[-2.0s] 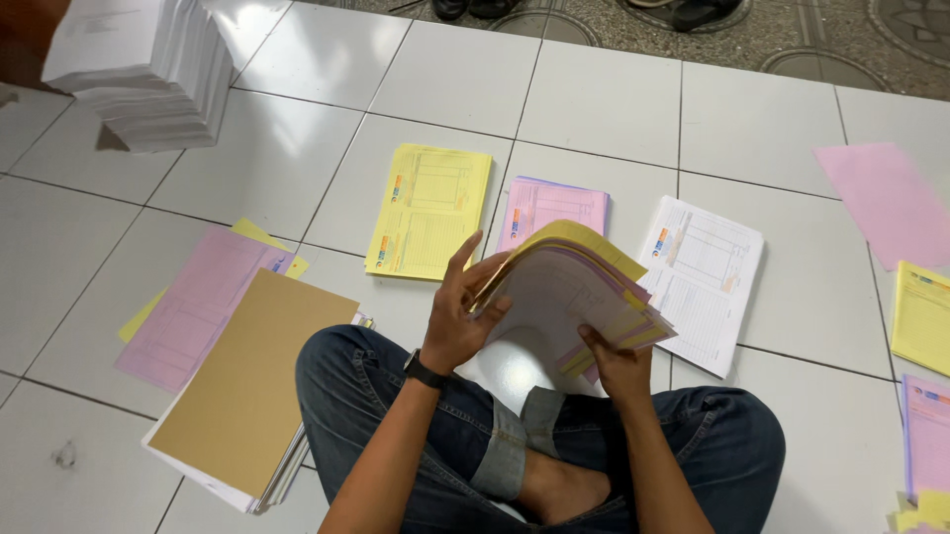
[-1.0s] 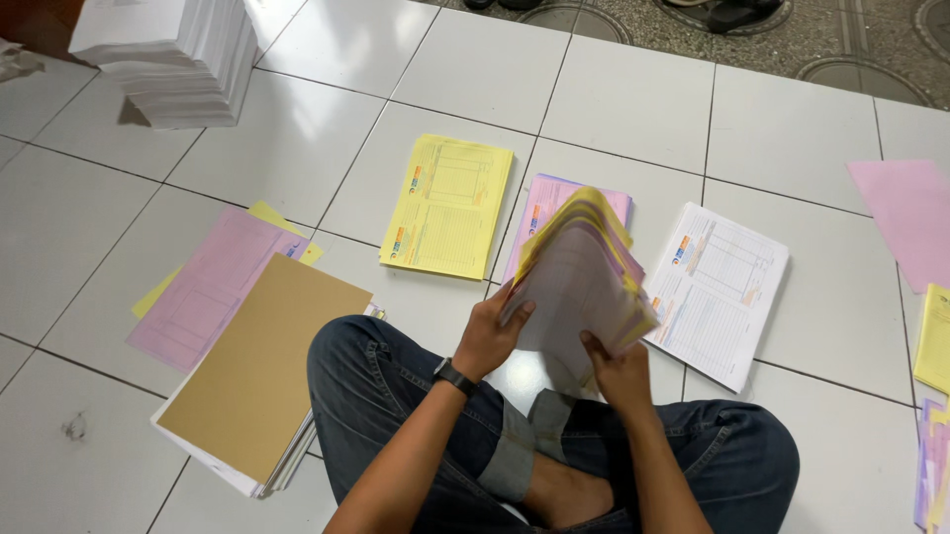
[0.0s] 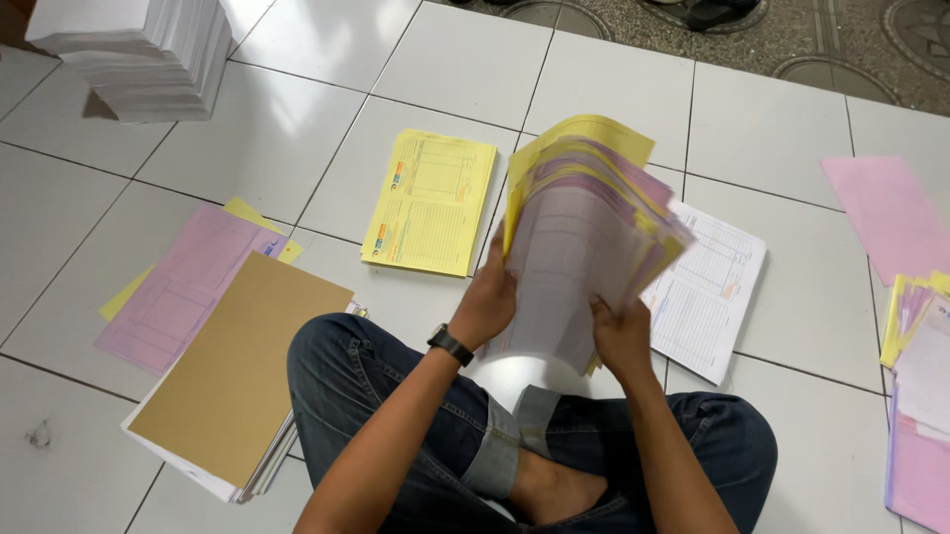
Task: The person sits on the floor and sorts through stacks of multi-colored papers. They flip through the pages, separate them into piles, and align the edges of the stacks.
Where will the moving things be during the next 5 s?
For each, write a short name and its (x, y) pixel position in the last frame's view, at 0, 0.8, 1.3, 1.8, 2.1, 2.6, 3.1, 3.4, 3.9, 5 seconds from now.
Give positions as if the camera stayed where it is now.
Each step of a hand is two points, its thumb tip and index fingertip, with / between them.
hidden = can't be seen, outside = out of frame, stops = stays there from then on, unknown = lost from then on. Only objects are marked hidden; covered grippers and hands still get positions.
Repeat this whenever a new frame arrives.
collated stack of white, pink and yellow forms: (582, 237) (561, 306) (546, 282) (563, 281) (573, 288) (563, 298) (577, 287) (569, 303) (563, 315) (557, 285)
left hand: (507, 281)/(503, 227) (501, 285)/(504, 258) (491, 300)/(484, 285) (495, 321)/(472, 253) (529, 312)/(524, 269) (503, 305)/(503, 299) (513, 305)/(502, 254) (502, 305)/(501, 289) (480, 296)/(487, 279) (529, 325)/(525, 278)
right hand: (596, 302)/(601, 279) (590, 322)/(609, 317) (563, 333)/(582, 323) (582, 334)/(589, 321) (561, 342)/(568, 340) (580, 342)/(609, 316) (594, 326)/(608, 307) (591, 332)/(611, 317) (589, 339)/(614, 321) (550, 339)/(544, 340)

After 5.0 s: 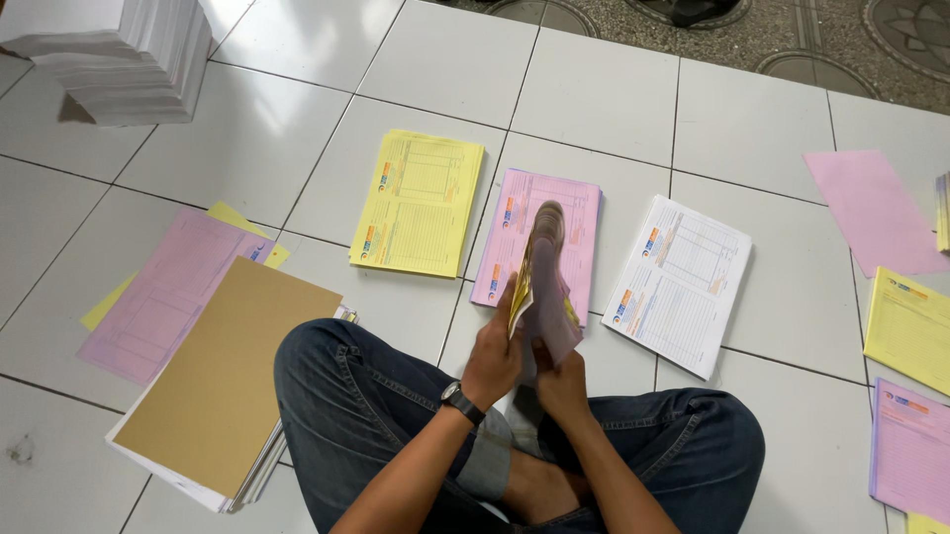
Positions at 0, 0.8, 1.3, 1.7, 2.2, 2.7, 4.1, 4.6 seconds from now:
collated stack of white, pink and yellow forms: (545, 285) (554, 305) (552, 309) (560, 289) (554, 311) (553, 311) (547, 306) (565, 295)
left hand: (517, 324)/(512, 278) (493, 307)/(498, 300) (495, 312)/(489, 287) (505, 329)/(519, 272) (490, 302)/(481, 292) (477, 298)/(472, 281) (487, 302)/(484, 284) (502, 310)/(487, 253)
right hand: (538, 338)/(533, 339) (572, 335)/(588, 321) (561, 336)/(580, 321) (545, 333)/(551, 323) (569, 336)/(599, 319) (575, 335)/(603, 318) (567, 340)/(591, 314) (576, 328)/(592, 311)

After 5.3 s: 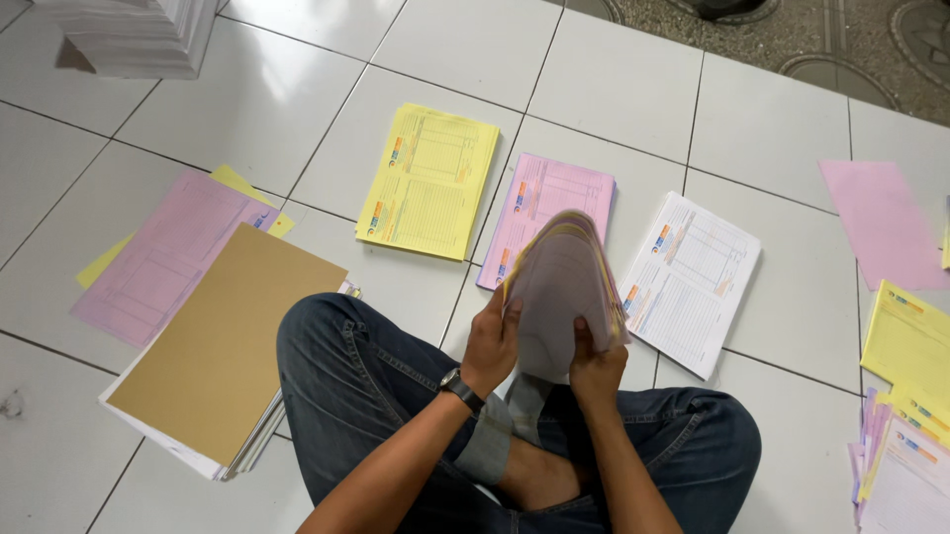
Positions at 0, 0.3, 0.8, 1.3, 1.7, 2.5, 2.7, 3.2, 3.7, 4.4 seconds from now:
collated stack of white, pink and yellow forms: (561, 294) (577, 295) (573, 296) (571, 292) (561, 301) (578, 269) (561, 300) (560, 295) (569, 308) (546, 315)
left hand: (517, 308)/(511, 280) (507, 297)/(515, 275) (508, 290)/(513, 279) (504, 290)/(507, 277) (497, 284)/(464, 262) (495, 267)/(497, 256) (491, 290)/(483, 264) (487, 288)/(484, 245) (479, 287)/(487, 272) (487, 291)/(485, 280)
right hand: (580, 318)/(591, 313) (583, 316)/(597, 310) (579, 320)/(596, 312) (595, 298)/(660, 212) (606, 271)/(602, 270) (621, 335)/(642, 318) (598, 350)/(621, 335) (609, 337)/(607, 355) (610, 349)/(630, 336) (614, 333)/(627, 306)

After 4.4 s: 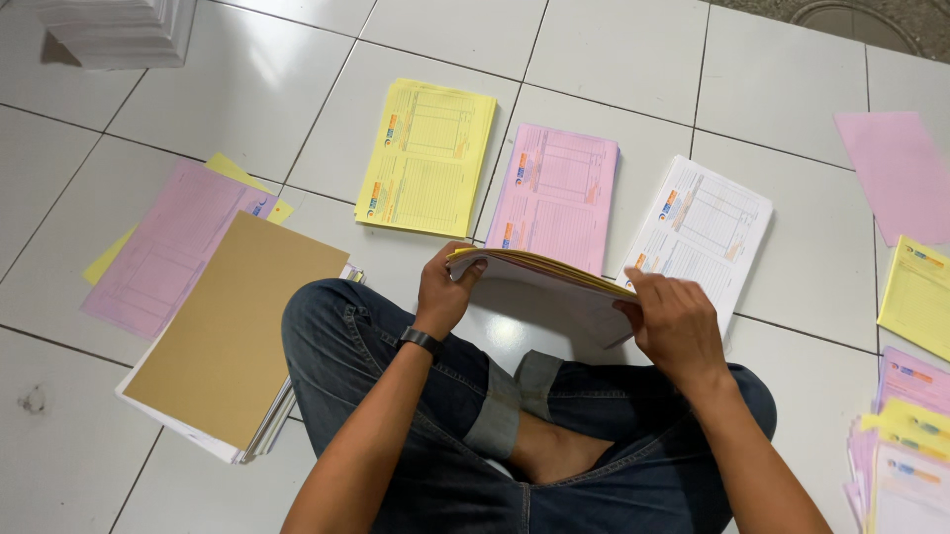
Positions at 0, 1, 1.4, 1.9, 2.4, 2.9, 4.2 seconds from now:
collated stack of white, pink and yellow forms: (546, 286) (541, 285) (546, 286) (565, 277) (563, 279) (551, 285) (534, 274)
right hand: (617, 301)/(629, 273) (607, 324)/(619, 260) (594, 318)/(604, 257) (633, 299)/(647, 267) (607, 325)/(630, 305) (620, 320)/(661, 287) (547, 297)/(549, 234)

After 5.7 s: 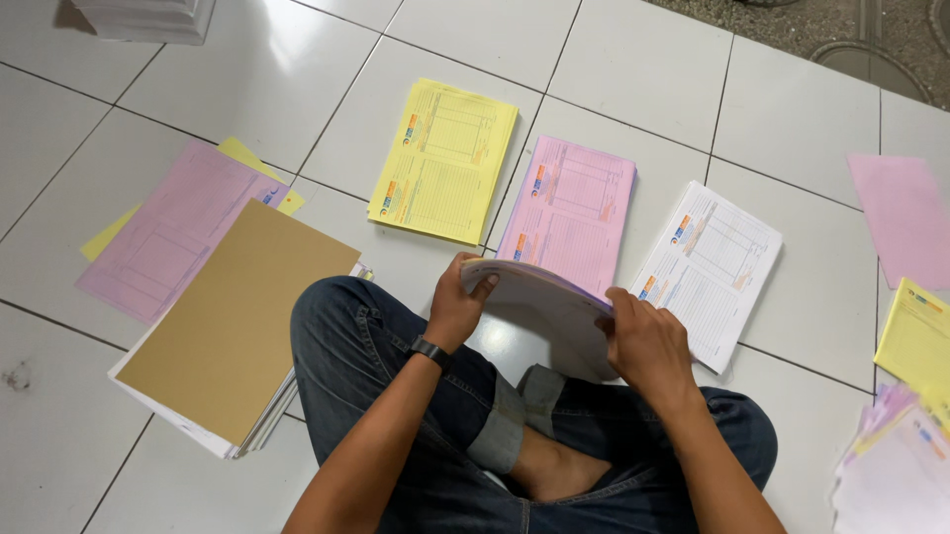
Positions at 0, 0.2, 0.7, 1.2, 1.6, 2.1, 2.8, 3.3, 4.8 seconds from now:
collated stack of white, pink and yellow forms: (549, 304) (549, 303) (562, 285) (650, 262) (592, 295) (586, 290) (590, 286) (602, 289) (603, 303)
left hand: (495, 277)/(489, 270) (494, 278)/(490, 273) (518, 256)/(433, 227) (586, 266)/(569, 276) (540, 282)/(534, 273) (527, 283)/(521, 281) (530, 285)/(524, 283) (544, 288)/(532, 247) (549, 298)/(552, 269)
right hand: (611, 320)/(609, 298) (598, 322)/(609, 301) (627, 303)/(634, 300) (650, 305)/(663, 290) (596, 316)/(604, 316) (583, 316)/(605, 301) (658, 294)/(696, 255) (635, 306)/(641, 299) (645, 323)/(771, 313)

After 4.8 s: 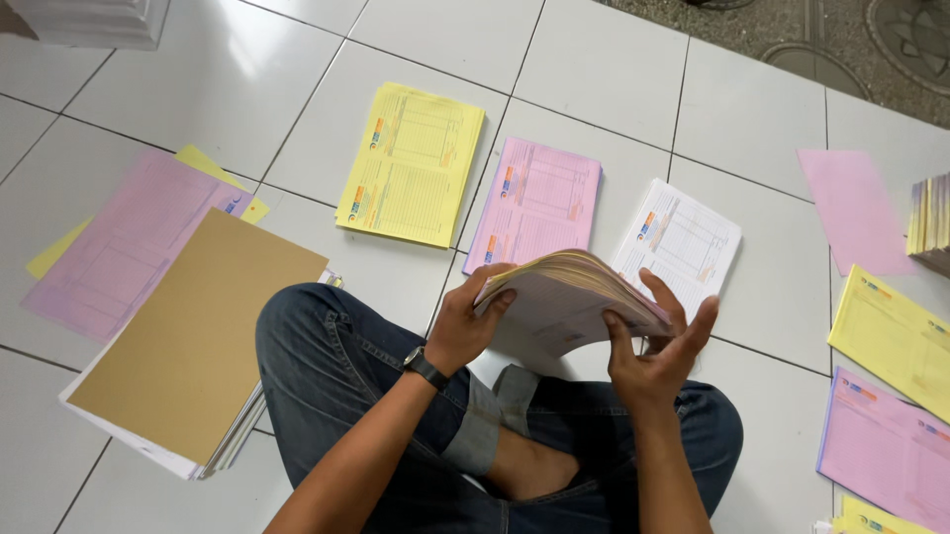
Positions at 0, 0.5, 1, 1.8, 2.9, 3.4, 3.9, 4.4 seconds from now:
collated stack of white, pink and yellow forms: (567, 298) (552, 294) (537, 291) (559, 292) (561, 235) (210, 301) (157, 333) (224, 318)
left hand: (515, 295)/(518, 267) (510, 294)/(513, 281) (513, 293)/(517, 285) (505, 281)/(498, 263) (474, 264)/(467, 257) (217, 366)/(192, 344) (196, 352)/(206, 355) (165, 448)/(160, 459)
right hand: (608, 316)/(722, 300) (610, 312)/(627, 269) (601, 297)/(580, 259) (574, 320)/(593, 308) (595, 272)/(607, 264) (249, 206)/(239, 200) (118, 284)/(112, 296) (186, 287)/(166, 294)

